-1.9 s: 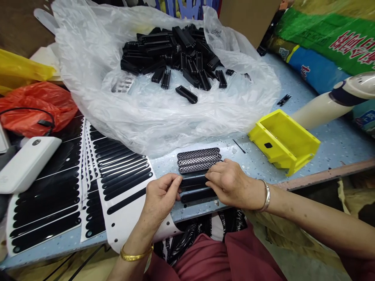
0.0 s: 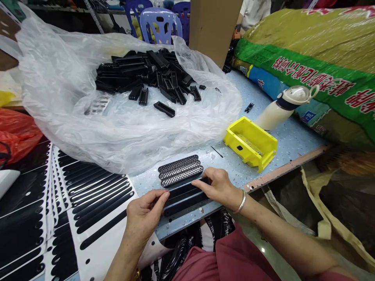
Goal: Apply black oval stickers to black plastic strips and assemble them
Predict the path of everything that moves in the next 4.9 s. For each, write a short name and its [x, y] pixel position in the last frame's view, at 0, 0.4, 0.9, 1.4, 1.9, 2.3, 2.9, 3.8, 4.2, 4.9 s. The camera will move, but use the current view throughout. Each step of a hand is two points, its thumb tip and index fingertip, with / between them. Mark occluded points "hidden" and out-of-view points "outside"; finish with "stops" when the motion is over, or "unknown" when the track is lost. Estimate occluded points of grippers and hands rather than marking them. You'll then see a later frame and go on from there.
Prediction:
black oval sticker: [183, 190] [187, 187] [185, 192] [184, 194] [184, 199] stops
black oval sticker: [105, 229] [105, 229] [105, 229] [105, 229] [105, 229] [105, 229] [114, 256] [123, 250] [131, 224] [162, 269]
white sticker backing sheet: [105, 218] [105, 218] [105, 218] [105, 218] [105, 218] [105, 218] [118, 242] [116, 241] [114, 243] [110, 232]
left hand: [170, 193]/[170, 194] [168, 193]/[168, 193] [189, 187]/[170, 195] [172, 190]/[168, 195] [138, 212]/[145, 209] outside outside outside outside [123, 255]/[134, 261]
right hand: [193, 181]/[203, 183] [207, 171]/[210, 184] [198, 183]/[199, 189] [201, 182]/[202, 189] [203, 185]/[203, 188] [195, 205]/[192, 209] [117, 261]/[121, 266] [104, 271]/[97, 272] [119, 230]/[125, 226] outside

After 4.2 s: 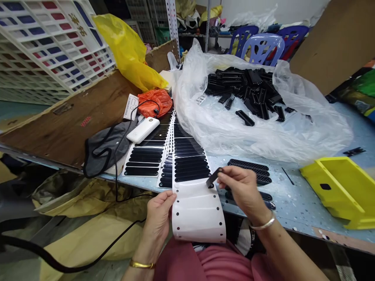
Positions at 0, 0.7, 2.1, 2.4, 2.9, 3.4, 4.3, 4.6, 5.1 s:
black oval sticker: [214, 177] [245, 212] [272, 174] [262, 178] [245, 175] stops
white sticker backing sheet: [193, 183] [193, 175] stops
black lattice plastic strip: [258, 179] [258, 179] [249, 172] [243, 173] [244, 177] [243, 178] hidden hidden hidden
left hand: [181, 194]/[179, 193] [223, 186]/[221, 196] [232, 171]/[230, 167] [232, 172]/[231, 171] stops
right hand: [218, 174]/[218, 175] [276, 230]/[271, 228] [278, 177]/[275, 175] [269, 181]/[265, 179] [259, 179]/[255, 175] [256, 179]/[253, 177] stops

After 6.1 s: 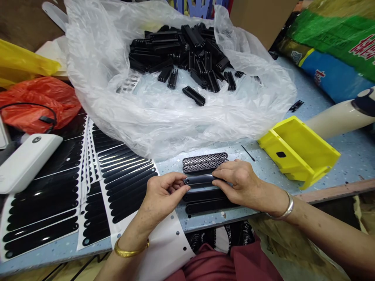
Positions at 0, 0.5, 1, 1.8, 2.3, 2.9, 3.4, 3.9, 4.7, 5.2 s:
black oval sticker: [202, 180] [203, 180] [203, 179] [202, 179] [204, 179] [205, 178] [205, 178] [209, 177] [209, 176] [211, 180]
left hand: [188, 184]/[189, 179] [187, 182]/[190, 177] [191, 180]/[192, 180] [192, 176]/[190, 182] [197, 179]/[195, 181] [195, 178]/[193, 180] [195, 178]/[193, 180] [196, 178]/[193, 182] [194, 177]/[191, 180] [207, 176]/[188, 185]
right hand: [215, 180]/[214, 180] [215, 179]/[212, 180] [215, 180]/[217, 182] [214, 180]/[216, 182] [214, 181]/[214, 181] [220, 181]/[213, 178] [222, 181]/[213, 177] [231, 181]/[228, 170] [233, 169]/[238, 184] [227, 174]/[224, 180]

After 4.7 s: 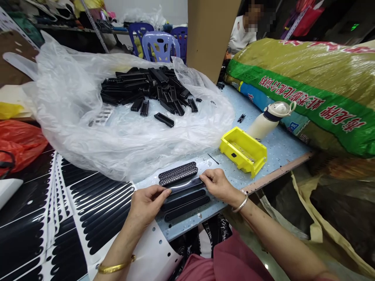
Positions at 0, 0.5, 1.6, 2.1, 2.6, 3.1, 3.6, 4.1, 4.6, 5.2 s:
black oval sticker: [183, 185] [186, 188] [185, 194] stops
black oval sticker: [113, 235] [113, 235] [117, 269] [119, 269] [123, 245] [155, 191] [165, 210] [179, 197] [180, 192] [188, 171]
white sticker backing sheet: [113, 237] [113, 237] [126, 264] [128, 271] [127, 259] [125, 245] [118, 229] stops
left hand: [170, 189]/[169, 193] [182, 186]/[167, 198] outside outside outside [80, 278]/[85, 278] [145, 228]/[143, 241] [164, 202]/[161, 213] [166, 192]/[163, 203] [163, 186]/[163, 183]
right hand: [202, 175]/[207, 186] [198, 180]/[197, 186] [126, 275]/[131, 271] outside [117, 243]/[116, 252] [159, 174]/[165, 176] [189, 186]/[184, 184] [191, 193]/[186, 189] [196, 189]/[193, 192] [196, 172]/[193, 170]

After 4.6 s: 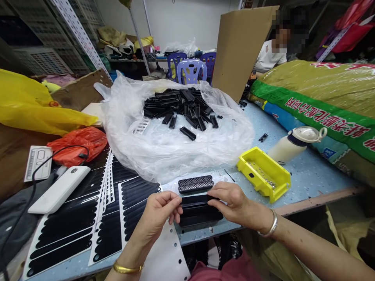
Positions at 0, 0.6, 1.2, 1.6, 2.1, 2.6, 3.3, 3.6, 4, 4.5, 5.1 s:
black oval sticker: [196, 200] [204, 182] [194, 187] [194, 189] [191, 189] [190, 190] [193, 188] stops
black lattice plastic strip: [196, 187] [194, 186] [192, 189] [191, 190] [188, 185] [188, 185] [188, 185] [188, 185] [188, 185] hidden hidden
left hand: [185, 196]/[182, 206] [181, 192]/[182, 189] [183, 193]/[183, 187] [183, 193]/[183, 188] [184, 187]/[182, 192] [185, 187]/[182, 194] [180, 192]/[180, 186] [182, 192]/[183, 187] stops
right hand: [210, 200]/[208, 202] [211, 185]/[209, 183] [207, 189]/[204, 187] [204, 189]/[201, 188] [201, 188]/[197, 187] [197, 189]/[193, 188] [204, 186]/[202, 186] [201, 188]/[199, 187] [200, 188]/[199, 189] stops

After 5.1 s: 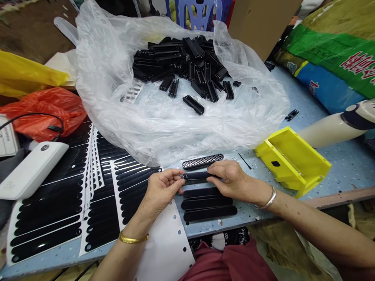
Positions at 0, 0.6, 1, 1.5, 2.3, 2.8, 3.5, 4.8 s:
left hand: [188, 179]/[188, 173] [187, 179]/[188, 173] [187, 176]/[188, 174] [188, 171]/[186, 175] [188, 170]/[188, 173] [191, 173]/[189, 176] [197, 174]/[190, 177] [194, 174]/[193, 177]

